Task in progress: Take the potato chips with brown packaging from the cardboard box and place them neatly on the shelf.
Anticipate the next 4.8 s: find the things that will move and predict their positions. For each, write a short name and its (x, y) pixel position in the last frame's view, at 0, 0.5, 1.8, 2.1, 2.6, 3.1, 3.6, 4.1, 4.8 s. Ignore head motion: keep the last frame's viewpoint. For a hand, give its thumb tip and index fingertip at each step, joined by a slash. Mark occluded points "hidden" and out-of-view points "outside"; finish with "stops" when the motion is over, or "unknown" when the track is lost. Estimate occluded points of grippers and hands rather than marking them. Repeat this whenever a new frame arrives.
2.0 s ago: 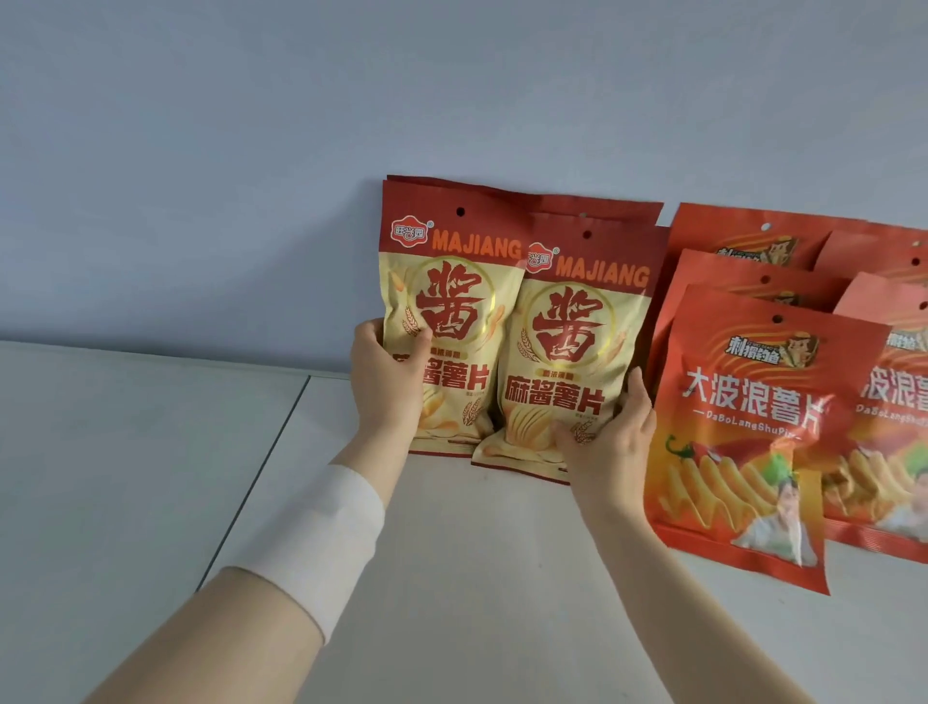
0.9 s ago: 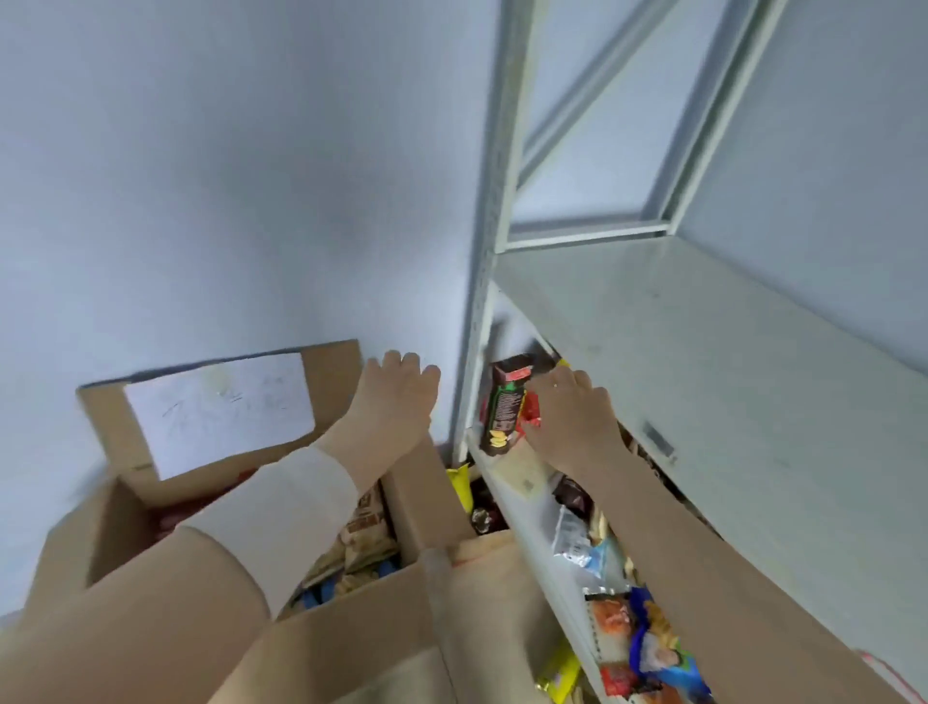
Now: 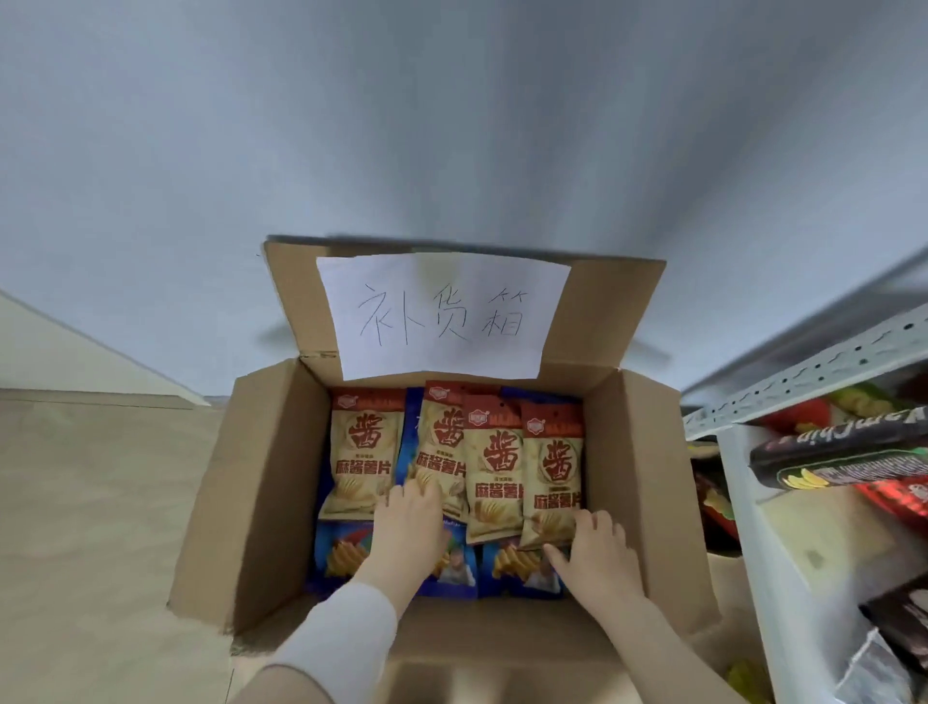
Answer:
brown and cream Majiang chip bag: (494, 473) (494, 465) (448, 488) outside hidden hidden hidden hidden hidden
brown and cream Majiang chip bag: (552, 473) (557, 477) (635, 620) outside hidden hidden hidden hidden hidden
left hand: (448, 523)/(434, 493) (495, 460)/(476, 451) (438, 497)/(435, 476) outside unknown
right hand: (544, 535)/(571, 506) (550, 513)/(572, 510) outside/(624, 682) outside unknown

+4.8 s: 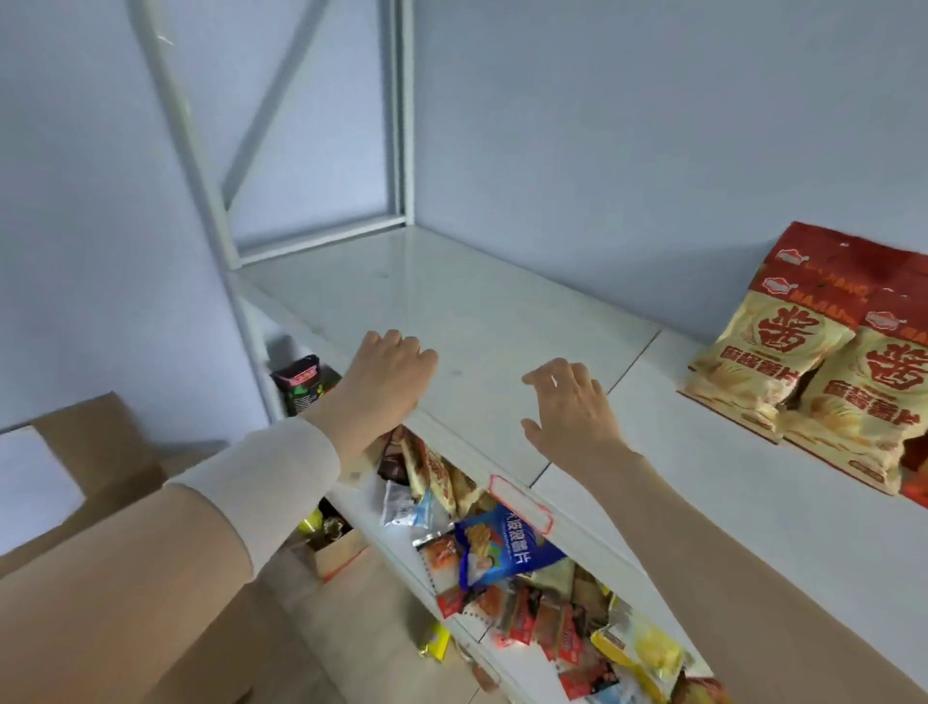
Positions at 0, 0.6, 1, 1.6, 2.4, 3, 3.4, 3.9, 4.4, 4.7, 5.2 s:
brown and cream Majiang chip bag: outside outside outside outside outside (57, 378) (442, 288) (705, 366) (728, 391) (732, 379) (744, 376)
brown and cream Majiang chip bag: hidden (58, 638) (58, 638) (60, 626) (76, 598) (228, 460) (576, 418) (850, 433) (844, 432) (843, 422) (856, 421)
left hand: (411, 374)/(426, 356) outside outside outside outside outside (418, 313)/(410, 308) (713, 359)/(704, 359) (737, 368)/(706, 361) (725, 357)/(678, 328) (516, 371)/(520, 343)
right hand: (520, 409)/(524, 365) (32, 498)/(41, 465) (5, 568)/(14, 543) (44, 658)/(94, 627) (48, 648)/(71, 633) (169, 524)/(219, 533) (542, 481)/(555, 484) (819, 470)/(837, 470) (828, 454)/(897, 465) (836, 435)/(918, 419) (589, 402)/(590, 367)

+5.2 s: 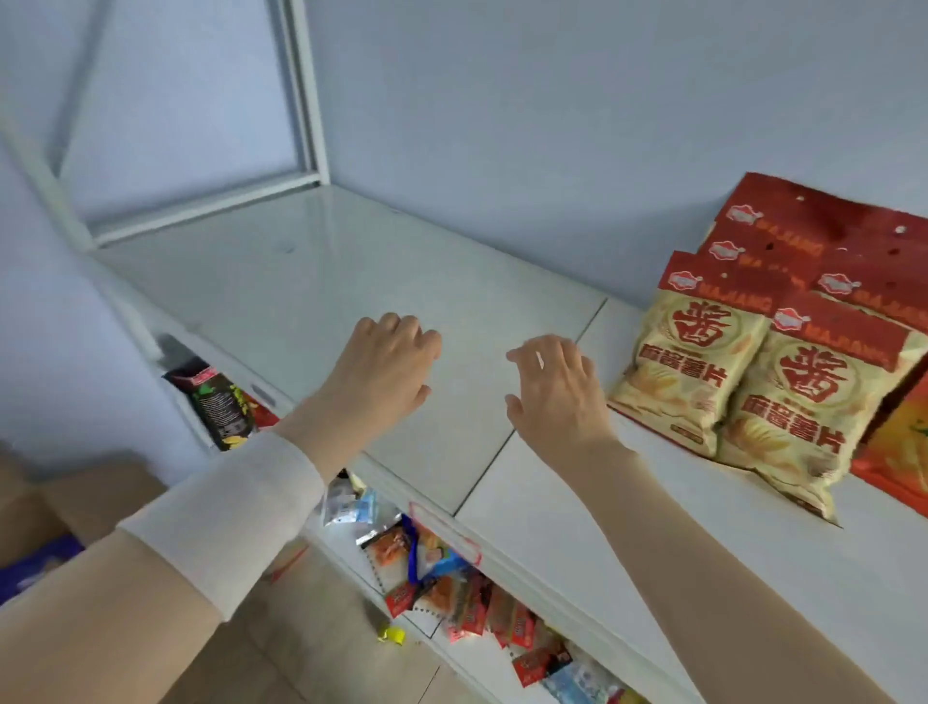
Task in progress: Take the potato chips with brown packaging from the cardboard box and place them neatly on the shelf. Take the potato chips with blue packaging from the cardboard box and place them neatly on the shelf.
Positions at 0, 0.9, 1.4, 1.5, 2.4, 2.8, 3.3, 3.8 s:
blue wavy chip bag: outside outside outside outside outside outside outside (382, 222)
blue wavy chip bag: (34, 614) (34, 614) (34, 614) (33, 615) (21, 638) outside (150, 387) (509, 296)
left hand: (431, 375)/(435, 338) outside outside outside outside outside outside (352, 230)/(354, 218)
right hand: (520, 406)/(521, 363) outside (18, 657)/(29, 627) (27, 647)/(54, 601) (0, 661)/(33, 640) outside (132, 422)/(163, 423) (502, 318)/(518, 326)

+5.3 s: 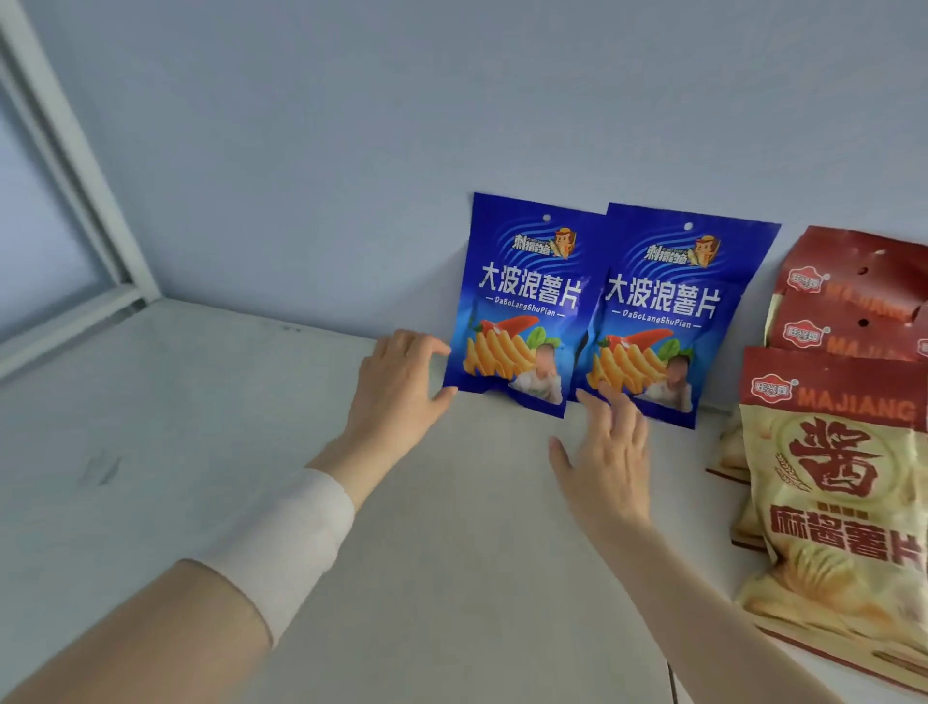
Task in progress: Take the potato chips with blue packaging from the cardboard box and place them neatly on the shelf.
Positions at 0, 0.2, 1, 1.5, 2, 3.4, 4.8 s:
blue wavy chip bag: hidden hidden hidden hidden outside hidden (515, 347)
blue wavy chip bag: outside outside outside outside outside hidden (699, 379)
left hand: (449, 381)/(440, 341) (335, 509)/(341, 460) unknown
right hand: (553, 445)/(582, 396) (469, 521)/(473, 454) unknown

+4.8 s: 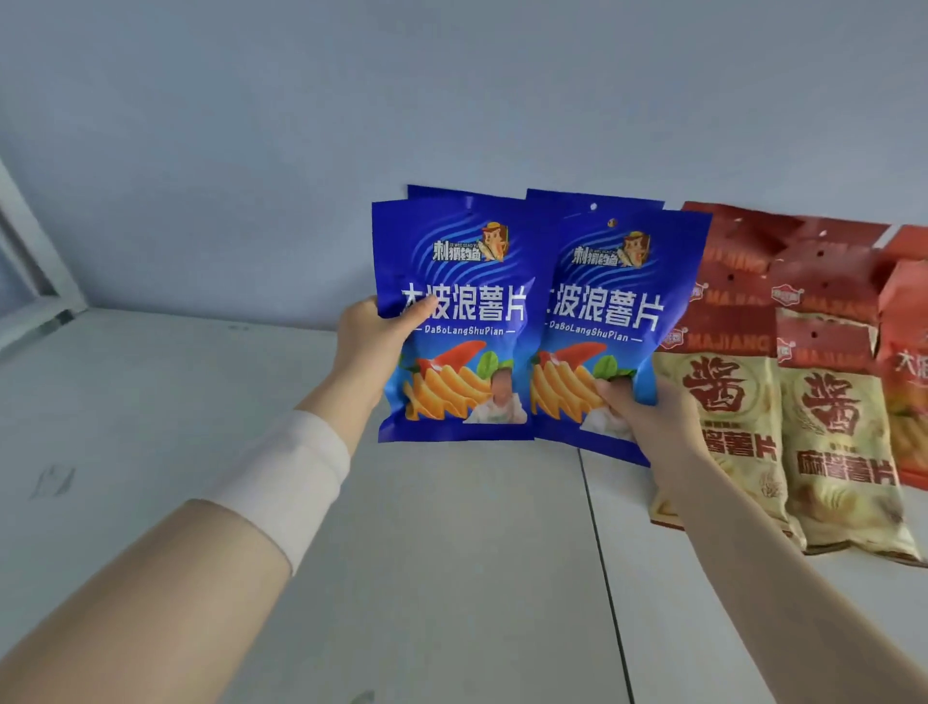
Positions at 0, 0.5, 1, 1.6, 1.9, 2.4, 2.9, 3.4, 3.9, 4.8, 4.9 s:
blue wavy chip bag: (458, 319) (472, 329) stops
blue wavy chip bag: (609, 331) (586, 333) (600, 277) stops
left hand: (433, 298)/(424, 303) (451, 295)/(426, 298) (446, 326)/(422, 289) outside unknown
right hand: (597, 374)/(607, 390) (582, 361)/(621, 346) (571, 383)/(581, 349) outside unknown

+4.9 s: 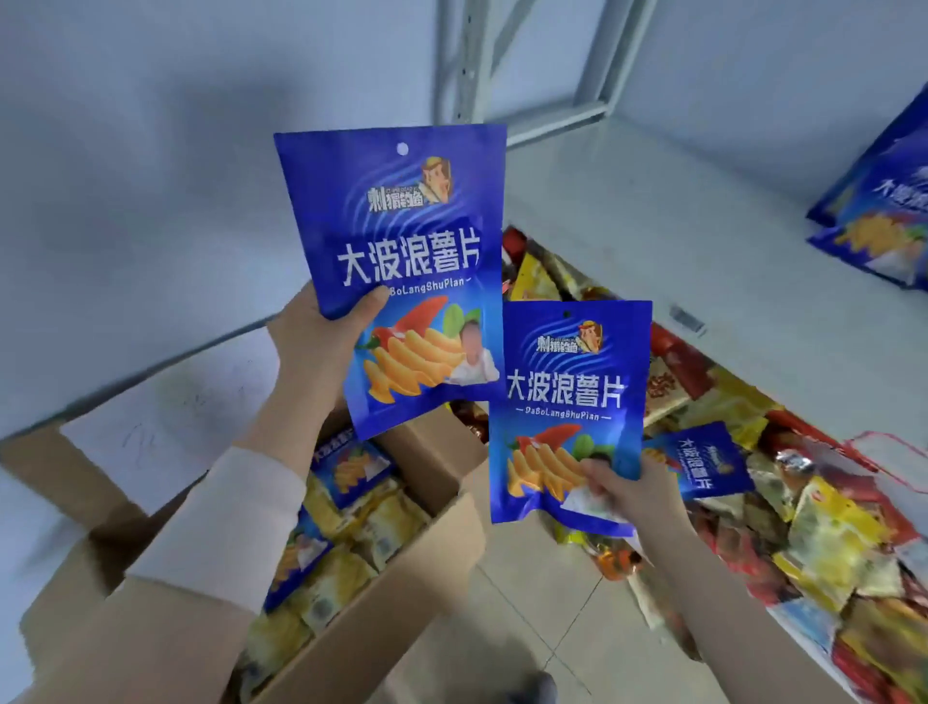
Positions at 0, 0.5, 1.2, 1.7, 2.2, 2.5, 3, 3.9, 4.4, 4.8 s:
blue wavy chip bag: (406, 276) (867, 188) (873, 208) (875, 233) (922, 223) (922, 223) hidden hidden hidden hidden
blue wavy chip bag: (567, 414) outside outside outside outside outside hidden hidden hidden hidden
blue wavy chip bag: (294, 554) (294, 554) (294, 554) (294, 554) (294, 554) (294, 554) (294, 554) (294, 554) (289, 535) (282, 532)
left hand: (382, 285)/(366, 272) (831, 179)/(837, 170) (865, 184)/(857, 182) (879, 206)/(850, 199) (862, 216)/(862, 200) (742, 232)/(739, 215) (309, 359)/(299, 327) (265, 537)/(246, 534) (283, 530)/(243, 553) (279, 529)/(260, 540)
right hand: (581, 461)/(597, 466) outside outside outside outside (834, 275)/(825, 245) (455, 327)/(442, 293) (354, 466)/(358, 445) (357, 476)/(382, 443) (363, 489)/(370, 482)

